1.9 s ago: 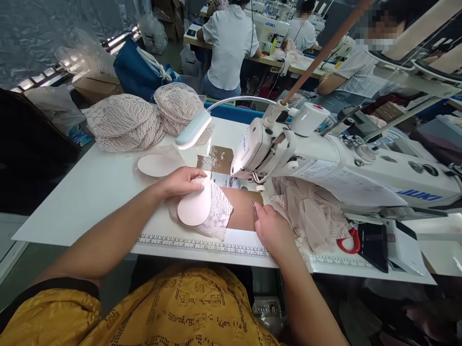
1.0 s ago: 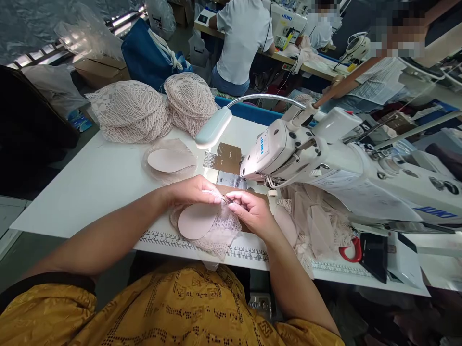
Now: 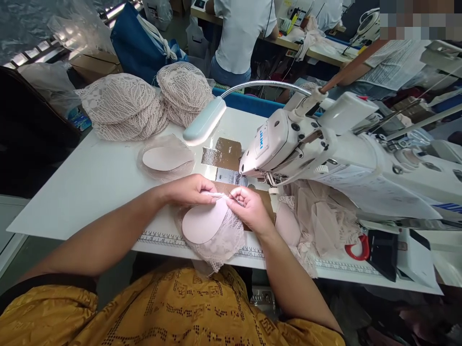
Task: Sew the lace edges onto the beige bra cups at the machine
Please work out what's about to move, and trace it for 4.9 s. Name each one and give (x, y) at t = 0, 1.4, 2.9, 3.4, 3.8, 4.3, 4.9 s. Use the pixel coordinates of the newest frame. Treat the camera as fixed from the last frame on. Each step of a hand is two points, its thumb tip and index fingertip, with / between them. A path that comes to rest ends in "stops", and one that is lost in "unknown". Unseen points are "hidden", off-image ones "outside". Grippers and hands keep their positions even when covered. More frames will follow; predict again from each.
beige lace bra cup: (211, 227) (221, 210) (214, 184) (215, 180) (212, 194) (207, 229) (209, 230)
left hand: (217, 202)/(213, 204) (233, 196)/(232, 185) (229, 190)/(237, 185) (224, 186)/(236, 180) (222, 190)/(229, 184) (228, 207)/(234, 198) (228, 205)/(226, 206)
right hand: (226, 200)/(230, 200) (242, 201)/(234, 191) (242, 201)/(236, 188) (242, 201)/(235, 191) (243, 197)/(236, 187) (230, 206)/(226, 188) (234, 204)/(228, 194)

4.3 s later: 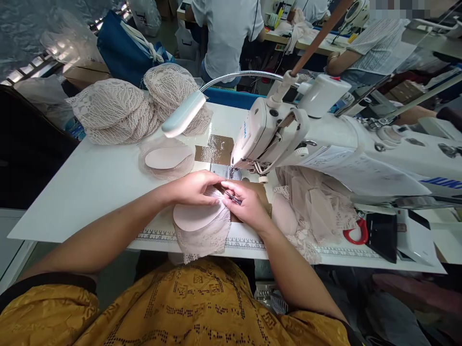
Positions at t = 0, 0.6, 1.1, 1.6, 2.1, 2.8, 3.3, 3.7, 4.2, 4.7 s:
beige lace bra cup: (201, 223) (204, 224) (205, 225) (213, 220) (197, 222) (201, 230) (201, 230) (202, 224) (241, 228) (242, 232)
beige lace bra cup: (166, 158) (166, 158) (166, 158) (166, 158) (166, 158) (166, 158) (166, 158) (175, 164) (183, 190) (186, 201)
metal thread snips: (230, 195) (230, 194) (229, 194) (237, 194) (231, 203) (227, 200) (223, 198) (232, 202) (244, 214) (225, 182)
left hand: (220, 199)/(227, 191) (220, 198)/(219, 200) (222, 200)/(220, 203) (194, 192)/(195, 189) (210, 197)/(206, 199) (221, 203)/(219, 206) (223, 203)/(219, 208) (201, 175)/(199, 172) (196, 168)/(191, 172) (200, 182)/(190, 184)
right hand: (223, 200)/(218, 182) (226, 197)/(220, 188) (223, 197)/(220, 193) (231, 201)/(232, 202) (223, 208)/(224, 205) (218, 203)/(217, 199) (219, 201)/(217, 200) (222, 206)/(219, 194) (256, 215)/(249, 219) (211, 188)/(212, 177)

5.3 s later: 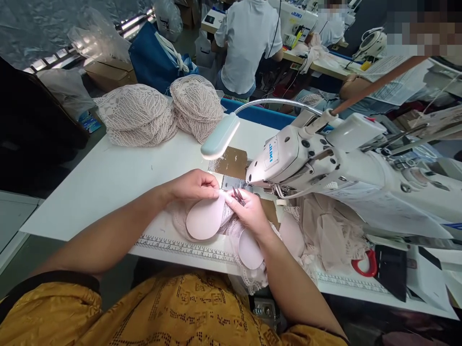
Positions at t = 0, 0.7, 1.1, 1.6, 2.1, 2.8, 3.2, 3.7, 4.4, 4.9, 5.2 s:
beige lace bra cup: (204, 216) (204, 219) (217, 214) (230, 201) (234, 191) (236, 187) (232, 181) (229, 179) stops
metal thread snips: (238, 196) (238, 197) (246, 204) (257, 209) (245, 210) (244, 213) (243, 212) (241, 213) (243, 207) (240, 213) (241, 212)
left hand: (219, 196)/(216, 196) (223, 199)/(216, 202) (208, 188)/(202, 190) (233, 213)/(234, 200) (225, 204)/(241, 188) (228, 200)/(242, 192) (234, 202)/(244, 195) (233, 195)/(241, 187) (232, 199)/(238, 185) (230, 202)/(240, 200) (233, 204)/(242, 199)
right hand: (226, 197)/(226, 200) (228, 199)/(227, 196) (241, 207)/(245, 211) (248, 208)/(250, 214) (248, 211)/(241, 197) (249, 213)/(239, 202) (249, 214)/(239, 198) (246, 214)/(236, 197) (249, 210)/(242, 195) (249, 213)/(238, 199) (250, 212)/(240, 199)

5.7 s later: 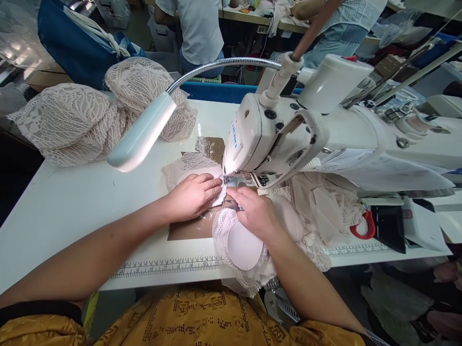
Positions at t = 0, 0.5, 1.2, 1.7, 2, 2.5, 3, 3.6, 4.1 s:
beige lace bra cup: (243, 246) (243, 246) (243, 246) (243, 246) (243, 246) (243, 246) (245, 244) (181, 246) (111, 80)
beige lace bra cup: (196, 178) (196, 177) (195, 178) (195, 177) (196, 176) (193, 173) (186, 176) (127, 211) (40, 103)
metal thread snips: (232, 205) (229, 210) (229, 208) (230, 205) (229, 208) (228, 204) (269, 221) (196, 206) hidden
left hand: (218, 199)/(224, 190) (217, 203)/(225, 194) (218, 203)/(224, 196) (220, 201)/(225, 195) (219, 200)/(224, 193) (217, 195)/(223, 188) (212, 191)/(210, 176) (109, 209)/(112, 204) (5, 98)/outside
right hand: (241, 205)/(226, 190) (238, 207)/(224, 196) (239, 207)/(224, 194) (241, 205)/(228, 194) (239, 206)/(224, 192) (236, 205)/(223, 190) (259, 225)/(256, 204) (183, 208)/(187, 215) (124, 86)/(119, 80)

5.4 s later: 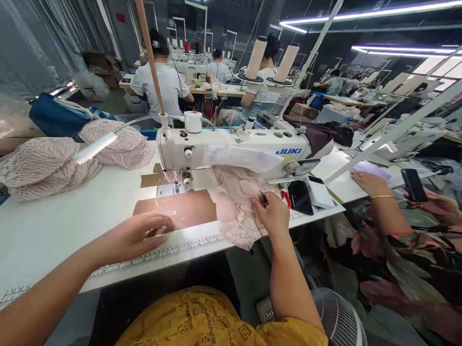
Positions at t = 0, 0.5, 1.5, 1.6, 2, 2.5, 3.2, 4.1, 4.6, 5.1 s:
metal thread snips: (262, 200) (261, 198) (187, 217) (176, 219) (122, 233) (166, 220) (195, 219) stops
beige lace bra cup: hidden hidden (94, 245) (64, 240) (89, 263) (95, 261) (126, 251) (139, 252) (143, 256) (135, 258)
left hand: (171, 236)/(180, 229) (212, 236)/(217, 228) (88, 225)/(105, 216) (101, 228)/(114, 219) (107, 254)/(126, 237) (116, 250)/(133, 220) (133, 252)/(130, 225) (135, 253)/(136, 236) (127, 243)/(135, 239) (134, 247)/(140, 244)
right hand: (255, 198)/(258, 202) (255, 198)/(258, 201) (225, 219)/(222, 213) (212, 219)/(206, 215) (121, 238)/(122, 242) (159, 222)/(160, 217) (134, 230)/(134, 240) (148, 235)/(147, 234) (150, 233)/(148, 230) (144, 237)/(141, 232)

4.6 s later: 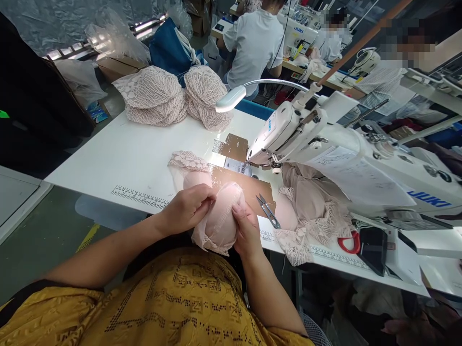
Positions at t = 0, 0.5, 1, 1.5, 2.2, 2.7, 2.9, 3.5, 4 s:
beige lace bra cup: (220, 219) (216, 218) (226, 225) (257, 203) (215, 226) (206, 247) (210, 240) (214, 231) (220, 217)
beige lace bra cup: (191, 172) (191, 172) (191, 180) (154, 157) (159, 163) stops
left hand: (211, 201)/(219, 201) (220, 210)/(226, 210) (208, 184)/(208, 189) (193, 196)/(194, 163) (198, 239)/(205, 251) (209, 230)/(233, 195) (216, 215)/(223, 216) (221, 215)/(221, 226) (218, 192)/(217, 200)
right hand: (233, 203)/(225, 197) (226, 204)/(220, 196) (241, 205)/(234, 193) (229, 231)/(226, 220) (238, 225)/(246, 230) (224, 248)/(214, 239) (229, 238)/(221, 223) (230, 222)/(219, 219) (236, 244)/(226, 241)

